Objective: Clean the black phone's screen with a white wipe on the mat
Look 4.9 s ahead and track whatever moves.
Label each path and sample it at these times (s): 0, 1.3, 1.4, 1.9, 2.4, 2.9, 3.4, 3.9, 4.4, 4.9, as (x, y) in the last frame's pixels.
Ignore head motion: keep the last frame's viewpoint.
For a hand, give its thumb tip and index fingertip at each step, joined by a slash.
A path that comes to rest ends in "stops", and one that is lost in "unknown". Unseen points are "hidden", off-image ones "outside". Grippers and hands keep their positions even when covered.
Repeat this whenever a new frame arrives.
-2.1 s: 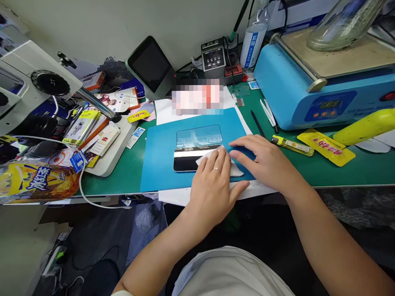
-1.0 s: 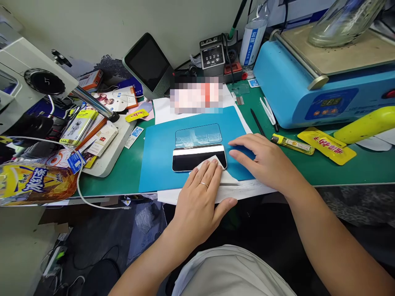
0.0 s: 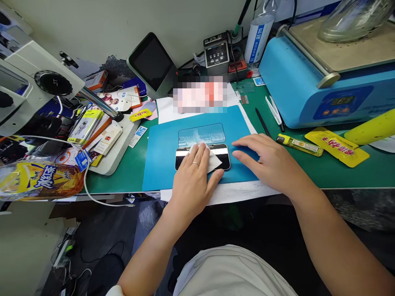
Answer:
white wipe: (209, 160) (217, 162) (218, 161) (216, 165) (219, 161) (217, 168) (209, 166) (185, 162) (188, 160) (224, 156)
left hand: (219, 169)/(208, 147) (225, 176)/(220, 155) (225, 174)/(220, 153) (224, 175)/(218, 154) (226, 175)/(219, 154) (226, 179)/(220, 157) (212, 176)/(209, 155) (192, 173)/(185, 154) (191, 173)/(185, 155) (241, 171)/(227, 147)

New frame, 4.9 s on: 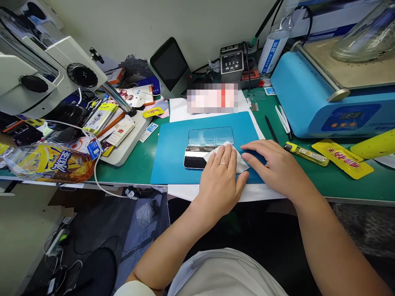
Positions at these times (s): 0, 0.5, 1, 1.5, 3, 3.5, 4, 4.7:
white wipe: (233, 159) (230, 156) (202, 159) (216, 167) (220, 162) (222, 165) (223, 166) (225, 158)
left hand: (249, 174)/(236, 151) (240, 167)/(228, 146) (215, 167)/(206, 148) (229, 185)/(218, 159) (233, 177)/(220, 153) (240, 180)/(221, 155) (245, 185)/(222, 156) (245, 172)/(221, 146)

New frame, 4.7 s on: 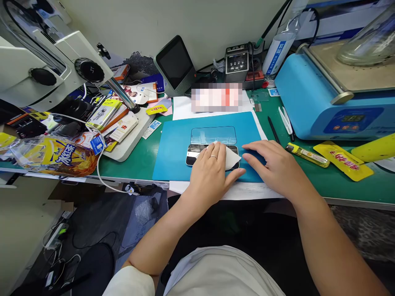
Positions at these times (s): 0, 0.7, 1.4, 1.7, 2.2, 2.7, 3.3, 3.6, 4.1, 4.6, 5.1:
white wipe: (226, 156) (230, 163) (234, 164) (233, 164) (223, 159) (217, 160) (209, 168) (170, 147) (156, 151) stops
clear glass screen protector: (214, 136) (214, 136) (214, 136) (214, 136) (214, 136) (214, 136) (214, 136) (211, 133) (208, 146) (207, 151) (210, 153)
left hand: (246, 171)/(223, 145) (256, 189)/(232, 156) (260, 192)/(236, 157) (261, 191)/(235, 158) (233, 169)/(219, 149) (232, 174)/(216, 149) (198, 162)/(210, 163) (161, 145)/(171, 142) (183, 151)/(181, 130) (196, 161)/(198, 138) (193, 165)/(196, 140)
right hand: (244, 154)/(240, 150) (245, 154)/(241, 149) (244, 155)/(241, 150) (244, 155)/(240, 150) (245, 155)/(240, 151) (243, 153)/(240, 149) (215, 129)/(218, 122) (211, 137)/(219, 128) (218, 139)/(219, 142) (223, 162)/(216, 158) (219, 165)/(215, 146)

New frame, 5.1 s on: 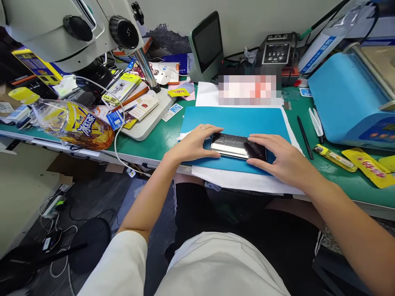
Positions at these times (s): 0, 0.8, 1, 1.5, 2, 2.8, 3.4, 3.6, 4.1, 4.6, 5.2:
white wipe: (183, 136) (183, 136) (183, 136) (183, 136) (183, 136) (183, 136) (183, 136) (183, 136) (183, 136) (183, 136) (198, 136)
left hand: (220, 155)/(225, 131) (221, 155)/(228, 132) (221, 154)/(227, 132) (221, 154)/(225, 132) (221, 154)/(221, 133) (221, 154)/(221, 133) (220, 154)/(222, 134) (219, 154)/(221, 134) (220, 154)/(222, 134) (222, 153)/(221, 134) (197, 140)/(196, 139)
right hand: (247, 159)/(245, 139) (250, 158)/(242, 145) (249, 158)/(242, 144) (249, 158)/(241, 144) (249, 159)/(242, 144) (249, 159)/(241, 145) (249, 160)/(242, 146) (249, 161)/(241, 145) (283, 159)/(281, 126) (282, 139)/(260, 136) (284, 147)/(259, 135)

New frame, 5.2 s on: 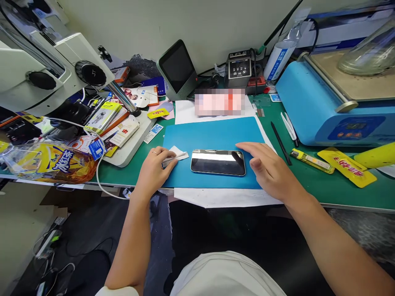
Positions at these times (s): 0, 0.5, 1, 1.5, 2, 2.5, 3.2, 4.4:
white wipe: (177, 155) (196, 158) (195, 160) (206, 160) (238, 166) (232, 170) (201, 174) (197, 170)
left hand: (175, 158)/(176, 158) (194, 162)/(198, 160) (191, 168)/(197, 164) (198, 170)/(208, 163) (234, 178)/(238, 170) (227, 175)/(228, 169) (215, 186)/(211, 165) (202, 179)/(210, 168)

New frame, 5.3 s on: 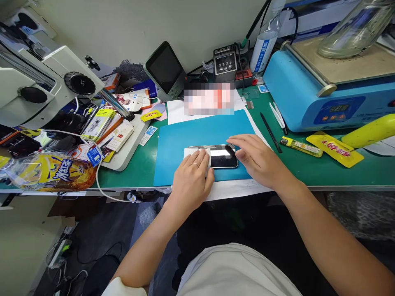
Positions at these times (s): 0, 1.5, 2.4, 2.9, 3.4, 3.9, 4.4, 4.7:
white wipe: (196, 156) (212, 153) (215, 163) (218, 155) (222, 149) (223, 151) (215, 161) (218, 153)
left hand: (211, 167)/(211, 154) (228, 169)/(228, 155) (227, 177)/(232, 164) (232, 168)/(234, 155) (237, 160)/(238, 148) (239, 163)/(237, 150) (228, 175)/(231, 160) (230, 164)/(232, 150)
right hand: (235, 153)/(223, 142) (249, 153)/(227, 140) (253, 153)/(227, 140) stops

